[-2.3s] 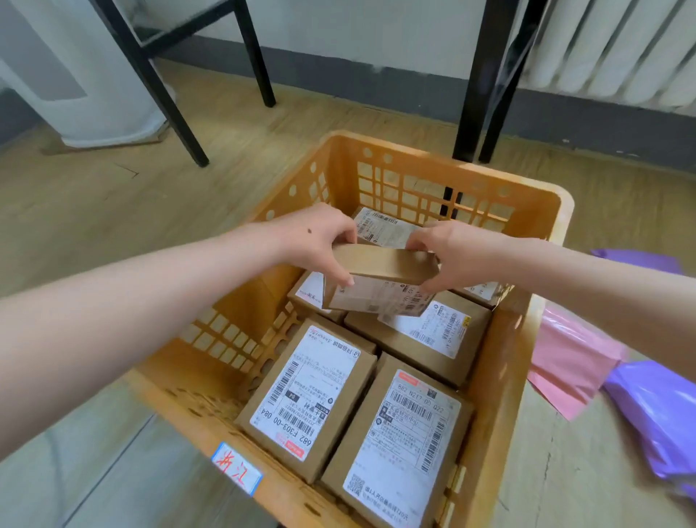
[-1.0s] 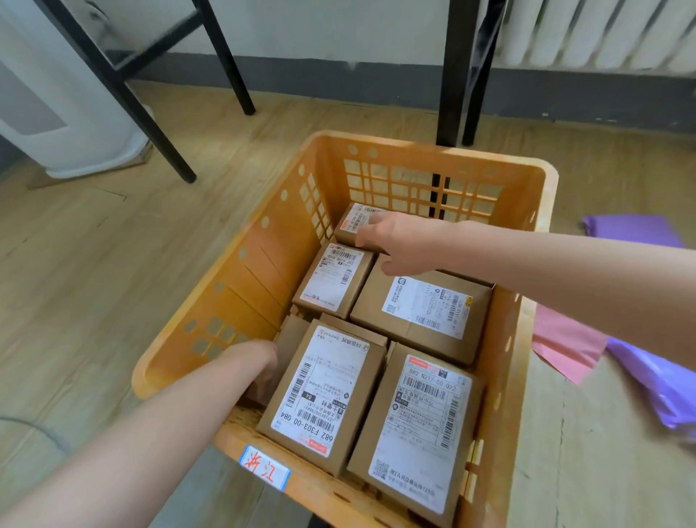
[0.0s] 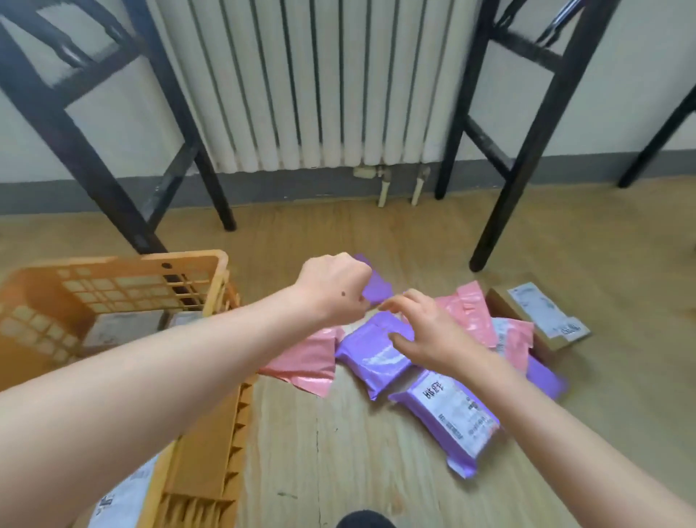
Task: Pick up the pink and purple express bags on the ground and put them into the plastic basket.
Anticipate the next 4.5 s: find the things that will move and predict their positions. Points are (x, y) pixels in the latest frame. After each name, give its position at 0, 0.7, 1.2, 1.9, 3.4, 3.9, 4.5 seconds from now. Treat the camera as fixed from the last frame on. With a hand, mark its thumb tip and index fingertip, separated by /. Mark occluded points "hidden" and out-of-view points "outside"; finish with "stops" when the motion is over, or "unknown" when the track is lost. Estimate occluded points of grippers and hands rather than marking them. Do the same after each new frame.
cardboard box with handwritten sticker: (538, 319) (537, 311) (533, 309) (473, 248) outside outside outside
left hand: (361, 291)/(356, 286) (474, 353)/(480, 341) (467, 349)/(471, 338) (476, 285)/(437, 268) outside outside outside
right hand: (393, 336)/(382, 310) (540, 351)/(562, 314) (538, 349)/(562, 321) (455, 297)/(502, 269) outside outside (54, 471)/(42, 416)

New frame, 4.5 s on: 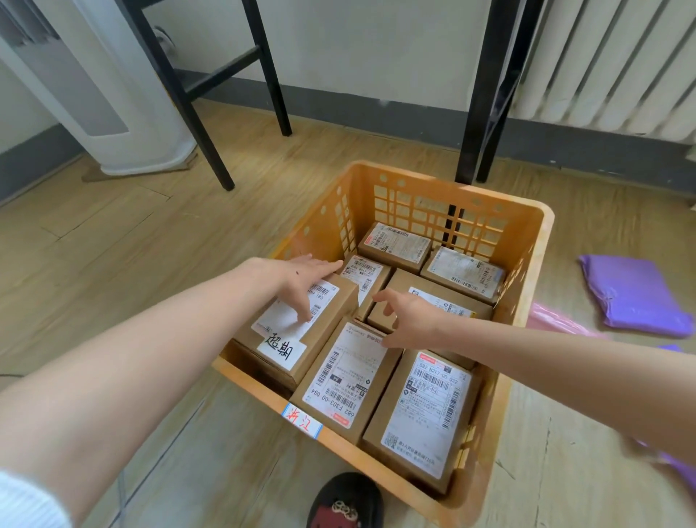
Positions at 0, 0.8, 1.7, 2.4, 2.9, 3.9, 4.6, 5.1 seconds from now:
cardboard box with handwritten sticker: (294, 324) (288, 340) stops
left hand: (305, 326)/(339, 261) (393, 310)/(396, 290) (458, 292)/(467, 298) (692, 350)/(689, 344) outside/(693, 397) outside outside/(677, 491) outside
right hand: (381, 341)/(372, 293) (424, 311)/(408, 294) (518, 301)/(493, 277) (695, 369)/(672, 357) outside/(695, 404) outside outside outside

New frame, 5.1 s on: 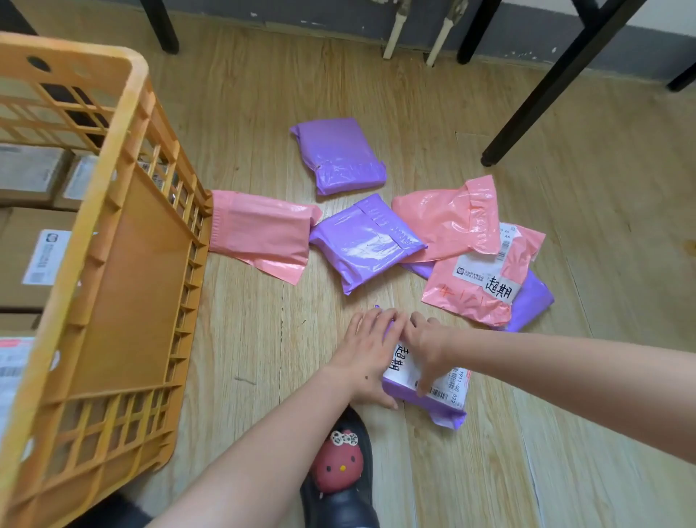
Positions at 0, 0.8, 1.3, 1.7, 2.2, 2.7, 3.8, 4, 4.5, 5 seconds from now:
purple express bag: (424, 376) (418, 284) outside outside (20, 271) (67, 284) outside outside outside outside
left hand: (398, 398)/(401, 310) (373, 328)/(366, 239) outside outside outside outside/(46, 241) outside outside outside outside
right hand: (417, 399)/(395, 320) (385, 278)/(378, 239) outside outside (47, 304)/(11, 214) (77, 319)/(91, 266) (7, 221)/outside (20, 224)/outside (35, 232)/outside (37, 234)/outside

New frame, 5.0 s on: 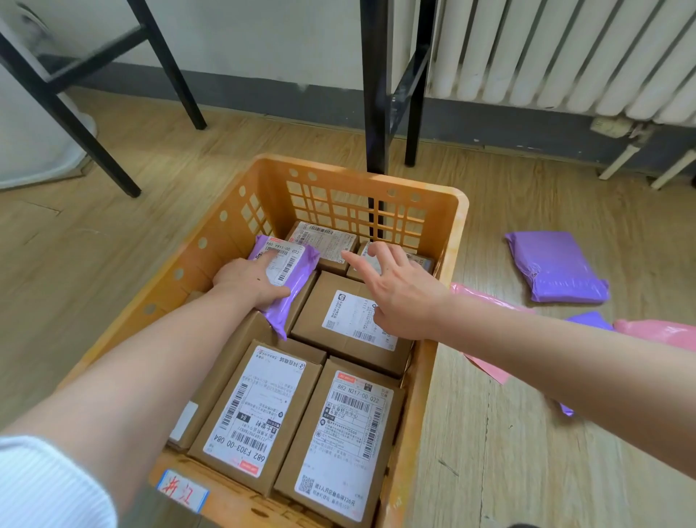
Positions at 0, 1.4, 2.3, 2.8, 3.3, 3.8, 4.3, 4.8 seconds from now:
pink express bag: (484, 348) (484, 348) (483, 328) (487, 350) (581, 277) (501, 154) (351, 244) (326, 303)
left hand: (287, 286)/(273, 248) (551, 246)/(539, 249) (484, 317)/(500, 290) (482, 324)/(497, 317) (537, 268)/(585, 241) (432, 134)/(411, 83) (326, 241)/(317, 244) (281, 288)/(280, 294)
right hand: (378, 305)/(342, 244) (584, 296)/(563, 269) (570, 384)/(559, 360) (557, 379)/(558, 342) (653, 264)/(627, 290) (556, 194)/(539, 186) (373, 266)/(380, 254) (361, 314)/(366, 299)

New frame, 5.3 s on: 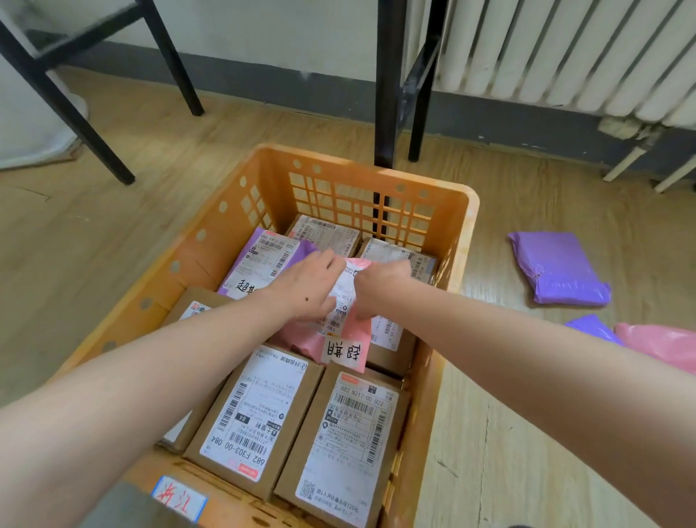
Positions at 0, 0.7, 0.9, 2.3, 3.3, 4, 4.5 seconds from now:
pink express bag: (335, 316) (328, 303) stops
purple express bag: (593, 329) (593, 329) (593, 329) (579, 354) (583, 304) (507, 251) (448, 244)
left hand: (332, 294)/(337, 268) (375, 252)/(370, 218) (482, 202)/(468, 195) (582, 404)/(572, 370) (609, 277)/(593, 263) (488, 237)/(470, 211) (401, 269)/(375, 244)
right hand: (362, 306)/(373, 295) (435, 239)/(431, 241) (509, 231)/(507, 232) (635, 401)/(605, 380) (683, 302)/(670, 283) (606, 146)/(533, 142) (529, 256)/(538, 210)

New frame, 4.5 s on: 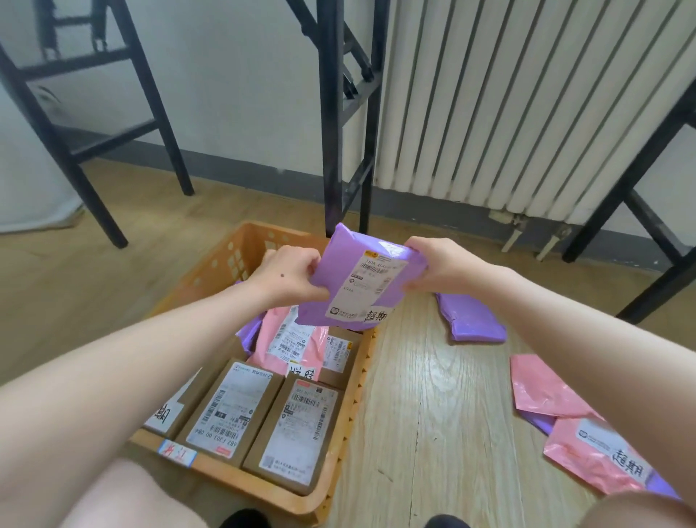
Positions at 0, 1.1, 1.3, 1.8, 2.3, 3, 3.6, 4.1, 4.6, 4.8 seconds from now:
purple express bag: (361, 281) (322, 337) (323, 342) (325, 347) (335, 324) stops
purple express bag: (471, 317) (471, 317) (471, 317) (471, 317) (471, 317) (470, 306) (466, 312) (459, 315) (477, 300) (485, 283)
left hand: (330, 292)/(317, 280) (302, 316)/(298, 308) (313, 331)/(304, 320) (308, 352)/(299, 335) (371, 251)/(368, 252) (453, 308)/(452, 309) (455, 329)/(450, 319) (457, 329)/(444, 323) (458, 287)/(450, 287) (484, 263)/(473, 270)
right hand: (402, 286)/(406, 261) (352, 319)/(354, 316) (350, 325)/(358, 309) (336, 331)/(333, 318) (397, 259)/(393, 247) (458, 337)/(479, 322) (475, 341)/(493, 325) (474, 351)/(477, 325) (497, 312)/(493, 299) (503, 291)/(507, 275)

